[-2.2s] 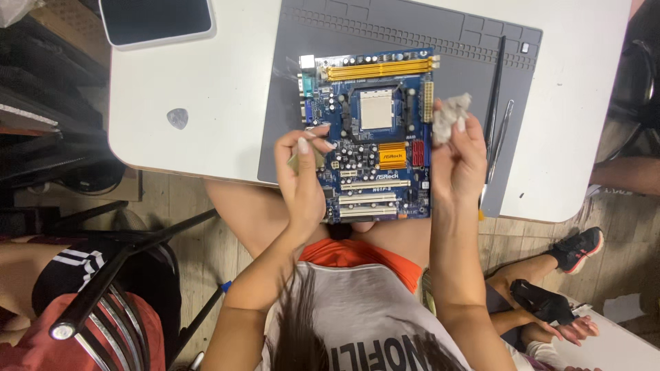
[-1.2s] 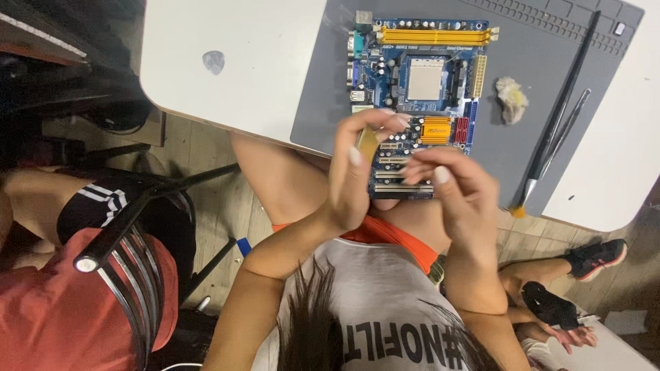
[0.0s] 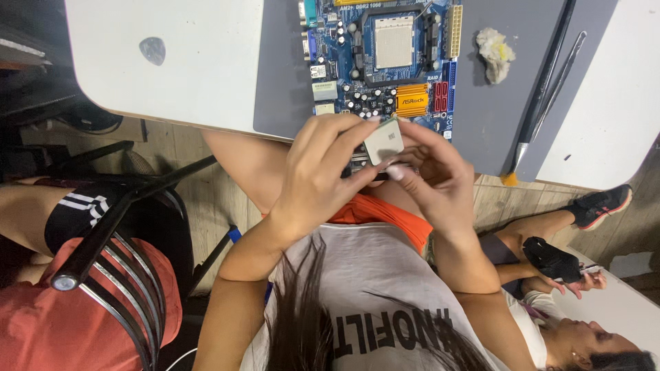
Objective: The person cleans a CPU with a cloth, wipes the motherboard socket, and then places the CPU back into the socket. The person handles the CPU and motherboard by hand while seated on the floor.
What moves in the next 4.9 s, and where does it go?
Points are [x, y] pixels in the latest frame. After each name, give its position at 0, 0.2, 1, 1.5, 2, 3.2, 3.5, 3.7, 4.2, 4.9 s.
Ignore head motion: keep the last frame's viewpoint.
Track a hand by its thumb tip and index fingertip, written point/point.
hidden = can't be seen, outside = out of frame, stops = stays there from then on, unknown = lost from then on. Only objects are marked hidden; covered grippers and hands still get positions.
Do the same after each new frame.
square silver CPU: [384, 142] [397, 147] [405, 171] [408, 169] [395, 160] [390, 139] [397, 95] [396, 56] [396, 42] [397, 45]
left hand: [385, 153]/[374, 122] [395, 165]/[389, 136] [408, 176]/[403, 150] [399, 170]/[397, 152] [395, 168]/[387, 142] [387, 157]/[390, 116] [388, 110]/[379, 73] [390, 79]/[377, 39] [386, 64]/[376, 20] [383, 67]/[378, 22]
right hand: [389, 171]/[402, 125] [380, 164]/[394, 137] [425, 148]/[409, 171] [386, 173]/[404, 167] [422, 147]/[404, 150] [397, 150]/[398, 116] [405, 110]/[412, 77] [408, 73]/[415, 44] [410, 59]/[423, 36] [409, 60]/[419, 48]

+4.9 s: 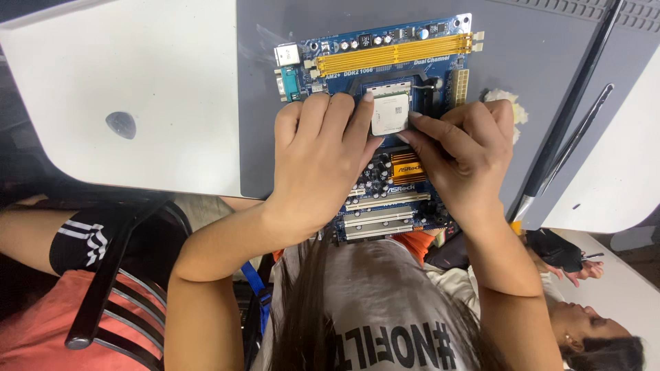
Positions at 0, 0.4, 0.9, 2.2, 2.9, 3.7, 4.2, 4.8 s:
left hand: [376, 135]/[367, 96] [370, 124]/[370, 104] [376, 124]/[373, 104] [380, 126]/[380, 93] [382, 128]/[384, 90] [385, 133]/[383, 94] [389, 131]/[383, 96] [383, 134]/[383, 96]
right hand: [404, 128]/[415, 118] [405, 127]/[416, 116] [417, 134]/[425, 117] [406, 133]/[416, 105] [434, 138]/[415, 118] [409, 142]/[416, 131] [412, 131]/[424, 120] [423, 131]/[429, 135]

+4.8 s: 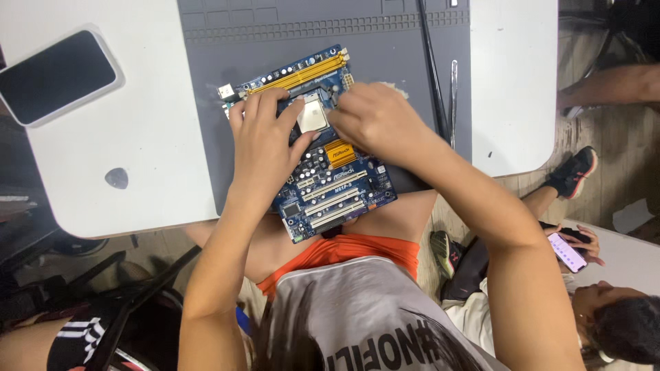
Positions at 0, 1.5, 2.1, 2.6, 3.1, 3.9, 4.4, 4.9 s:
square silver CPU: [311, 115] [351, 197] [317, 154] [317, 126] [321, 133] stops
left hand: [312, 132]/[301, 103] [349, 222]/[329, 182] [311, 163]/[295, 141] [314, 135]/[294, 104] [314, 138]/[291, 113] [316, 125]/[293, 108] [305, 110]/[295, 104] [297, 108]/[281, 109]
right hand: [331, 114]/[339, 117] [354, 190]/[348, 175] [339, 162]/[337, 140] [328, 128]/[329, 112] [324, 132]/[327, 113] [326, 127]/[328, 112] [332, 126]/[332, 110] [330, 133]/[331, 112]

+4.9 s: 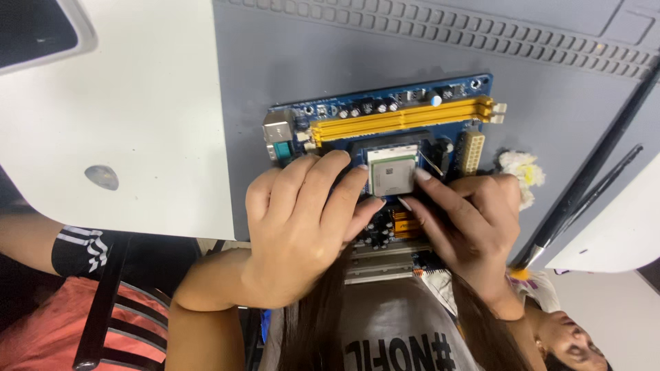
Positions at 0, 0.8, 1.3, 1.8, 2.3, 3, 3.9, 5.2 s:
blue ASRock motherboard: [379, 194] [379, 194] [379, 194] [379, 194] [379, 194] [379, 194] [360, 208] [385, 190]
square silver CPU: [393, 176] [399, 179] [393, 182] [389, 185] [384, 178] [369, 164] stops
left hand: [383, 196]/[357, 174] [373, 183]/[361, 170] [375, 187]/[365, 169] [385, 187]/[376, 168] [395, 185]/[401, 162] [383, 191]/[376, 154] [308, 159]/[260, 143] [340, 270]/[322, 267]
right hand: [409, 200]/[424, 176] [405, 197]/[423, 173] [402, 199]/[418, 180] [403, 203]/[422, 183] [416, 201]/[430, 187] [415, 220]/[444, 200] [435, 283]/[437, 285] unknown

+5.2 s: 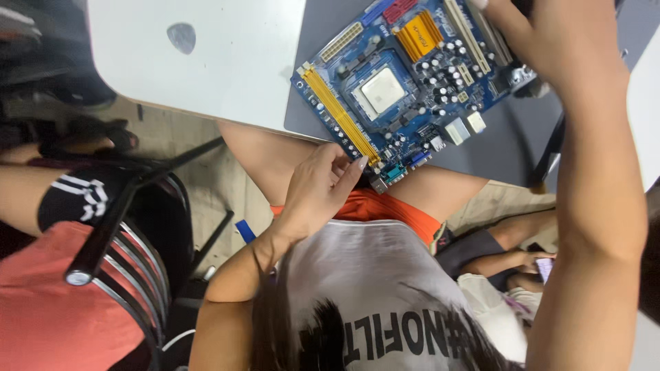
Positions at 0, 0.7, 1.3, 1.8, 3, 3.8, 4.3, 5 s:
blue ASRock motherboard: [410, 78] [400, 70] stops
square silver CPU: [383, 90] [392, 96] [400, 89] [395, 93] [389, 93] [393, 89] [386, 91] [384, 90]
left hand: [364, 161]/[344, 171] [330, 122]/[313, 136] [332, 108]/[324, 115] [332, 113]/[337, 113] [331, 117]/[345, 110] stops

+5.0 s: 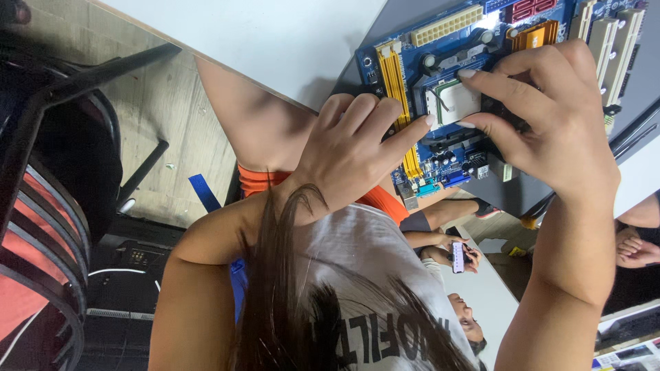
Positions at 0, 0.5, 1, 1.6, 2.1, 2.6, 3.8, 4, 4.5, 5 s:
square silver CPU: [459, 101] [458, 101] [457, 102] [458, 103] [466, 102] [466, 102] [466, 102] [466, 102] [463, 102] [481, 111]
left hand: [401, 117]/[422, 122] [405, 118]/[423, 121] [401, 118]/[423, 122] [403, 123]/[430, 119] [447, 136]/[426, 131] [440, 136]/[457, 109] [428, 132]/[456, 111] [418, 135]/[413, 121] [397, 136]/[399, 136] [400, 124]/[405, 130]
right hand: [466, 118]/[468, 74] [465, 118]/[467, 76] [468, 116]/[464, 76] [464, 115]/[461, 78] [441, 117]/[462, 88] [470, 58]/[475, 68] [485, 67]/[509, 76] [441, 112]/[502, 99] [441, 105]/[488, 110] [458, 119]/[499, 117]

